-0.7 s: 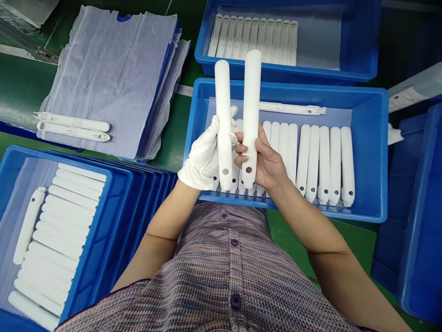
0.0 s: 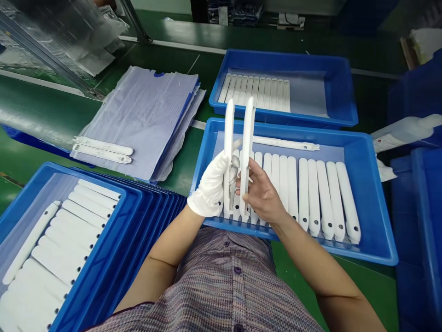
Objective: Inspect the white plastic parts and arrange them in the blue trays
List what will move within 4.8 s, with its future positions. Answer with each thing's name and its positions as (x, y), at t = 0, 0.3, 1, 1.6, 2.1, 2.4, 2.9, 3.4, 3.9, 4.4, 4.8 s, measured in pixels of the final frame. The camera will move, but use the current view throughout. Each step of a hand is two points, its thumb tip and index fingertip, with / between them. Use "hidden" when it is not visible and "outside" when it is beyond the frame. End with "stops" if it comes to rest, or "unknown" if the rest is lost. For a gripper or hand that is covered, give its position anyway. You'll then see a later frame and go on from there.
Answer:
long white plastic part: (229, 157) (224, 160) (241, 178) (218, 179) (185, 179) (189, 178) (204, 181) (208, 180) (241, 196) (225, 201) (224, 201)
long white plastic part: (247, 155) (249, 155) (346, 84) (255, 150) (209, 181) (208, 176) stops
white wiping cloth: (385, 172) (385, 172) (385, 172) (385, 172) (385, 172) (385, 172) (393, 159) (428, 166) (293, 152) (256, 161) (264, 158)
left hand: (230, 155)/(241, 151) (229, 162)/(247, 160) (247, 181)/(259, 186) (222, 174)/(243, 172) (185, 165)/(203, 160) (191, 164)/(207, 159) (211, 172)/(220, 171) (218, 170)/(229, 174) (252, 200)/(258, 205) (237, 201)/(240, 208) (234, 201)/(239, 210)
right hand: (240, 194)/(246, 159) (246, 186)/(248, 161) (266, 148)/(271, 138) (245, 151)/(246, 133) (205, 186)/(210, 167) (201, 192)/(202, 171) (384, 156)/(377, 153) (427, 146)/(427, 169) (293, 154)/(278, 155) (255, 164)/(246, 179) (284, 143)/(258, 158)

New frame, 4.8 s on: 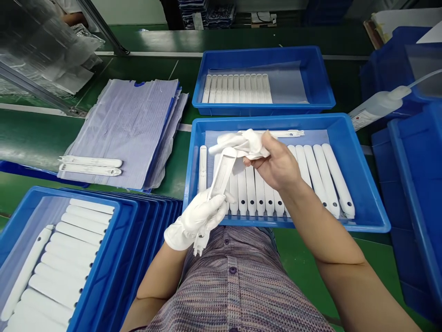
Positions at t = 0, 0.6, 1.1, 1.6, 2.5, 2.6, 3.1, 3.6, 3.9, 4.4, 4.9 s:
white wiping cloth: (243, 145) (262, 147) hidden (225, 164) (234, 165) stops
left hand: (225, 193)/(232, 202) (222, 192)/(229, 201) (227, 195)/(230, 202) (226, 195)/(226, 207) (227, 195)/(219, 215) (226, 195)/(221, 212) (222, 197)/(228, 211) (226, 196)/(222, 214) (225, 195)/(227, 206) stops
right hand: (259, 128)/(241, 148) (260, 144)/(267, 148) (222, 155)/(231, 159) (223, 155)/(229, 164) (228, 161)/(223, 163) (229, 161)/(222, 162) (229, 157)/(221, 159) (227, 159)/(225, 166) (226, 161)/(224, 165) stops

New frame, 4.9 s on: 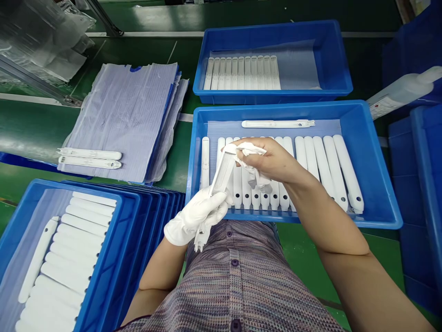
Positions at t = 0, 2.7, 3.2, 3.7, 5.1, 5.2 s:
long white plastic part: (216, 192) (209, 187) stops
long white plastic part: (220, 157) (197, 139) (201, 140) (204, 146) (218, 155) (219, 153)
long white plastic part: hidden (211, 128) (213, 122) (223, 133) (242, 151) (242, 147)
left hand: (227, 192)/(231, 204) (203, 109)/(218, 106) unknown
right hand: (232, 157)/(228, 158) (224, 193)/(213, 172) (232, 196)/(227, 187) (236, 201)/(226, 195) (239, 154)/(236, 145) (240, 154)/(239, 144)

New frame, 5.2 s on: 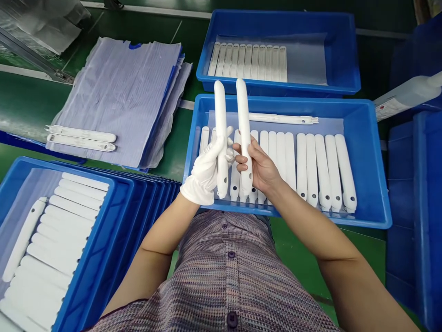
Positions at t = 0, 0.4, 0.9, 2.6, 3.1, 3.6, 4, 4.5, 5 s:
long white plastic part: (221, 139) (222, 135) (212, 129) (218, 182) stops
long white plastic part: (244, 137) (246, 128) (238, 120) (228, 182) stops
long white plastic part: (235, 173) (235, 173) (235, 173) (235, 157) (224, 131) (216, 147) (217, 127) (204, 106) (230, 140)
long white plastic part: hidden hidden hidden (245, 157) (244, 120) (234, 140) (235, 122) (248, 118) (248, 140)
left hand: (221, 136)/(230, 128) (219, 138)/(227, 127) (225, 144)/(233, 132) (249, 145)/(249, 128) (247, 141)/(242, 113) (224, 68)/(218, 70) (244, 124)/(244, 114) (234, 127)/(238, 123) (229, 126)/(238, 125)
right hand: (242, 144)/(242, 134) (245, 147)/(245, 128) (233, 162)/(236, 132) (245, 105)/(236, 111) (238, 187)/(229, 171) (245, 201)/(229, 185) (237, 189)/(228, 175) (247, 154)/(252, 125) (248, 151)/(242, 141)

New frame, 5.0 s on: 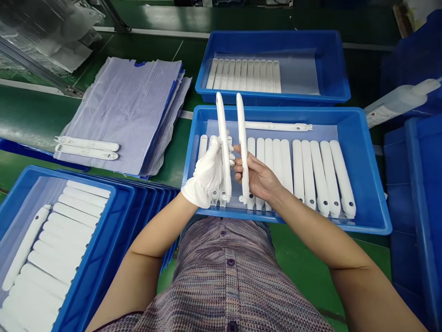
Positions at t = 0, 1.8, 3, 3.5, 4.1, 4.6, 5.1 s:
long white plastic part: (224, 148) (237, 173) (233, 195) stops
long white plastic part: (242, 148) (248, 170) hidden (246, 179) stops
long white plastic part: (251, 172) (251, 172) (258, 165) (220, 130) (207, 154) (227, 122) (232, 136)
long white plastic part: (260, 172) (260, 172) (271, 166) (239, 121) (222, 146) (251, 121) (260, 140)
left hand: (223, 135)/(232, 134) (244, 167)/(239, 149) (268, 151)/(273, 146) (214, 99)/(217, 83) (195, 54)/(205, 68) (266, 152)/(265, 144) unknown
right hand: (242, 158)/(237, 148) (247, 176)/(246, 157) (261, 115)/(251, 125) (239, 191)/(226, 176) (243, 205)/(226, 191) (241, 180)/(240, 170) (257, 155)/(251, 138)

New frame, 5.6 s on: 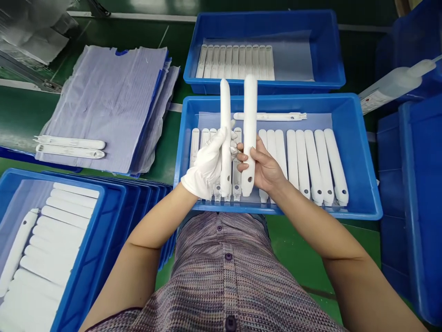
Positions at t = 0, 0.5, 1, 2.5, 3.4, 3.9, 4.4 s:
long white plastic part: (225, 137) (224, 134) (218, 127) (230, 163) (227, 161) stops
long white plastic part: (249, 136) (246, 129) (247, 125) (239, 165) hidden hidden hidden
long white plastic part: (263, 166) (263, 166) (263, 166) (263, 166) (246, 163) (228, 132) (223, 147)
long white plastic part: (272, 164) (272, 164) (272, 164) (272, 164) (252, 164) (238, 121) (242, 136)
blue plastic tray: (276, 155) (276, 155) (276, 155) (247, 156) (251, 161) stops
left hand: (226, 126)/(236, 123) (221, 127)/(232, 127) (228, 136)/(242, 137) (238, 176)/(245, 157) (256, 153)/(256, 135) (214, 91)/(225, 87) (243, 101)/(245, 100)
right hand: (246, 149)/(246, 135) (245, 156)/(245, 129) (240, 159)/(245, 131) (339, 167)/(343, 157) (250, 109)/(246, 115) (242, 190)/(229, 171) (251, 199)/(237, 184)

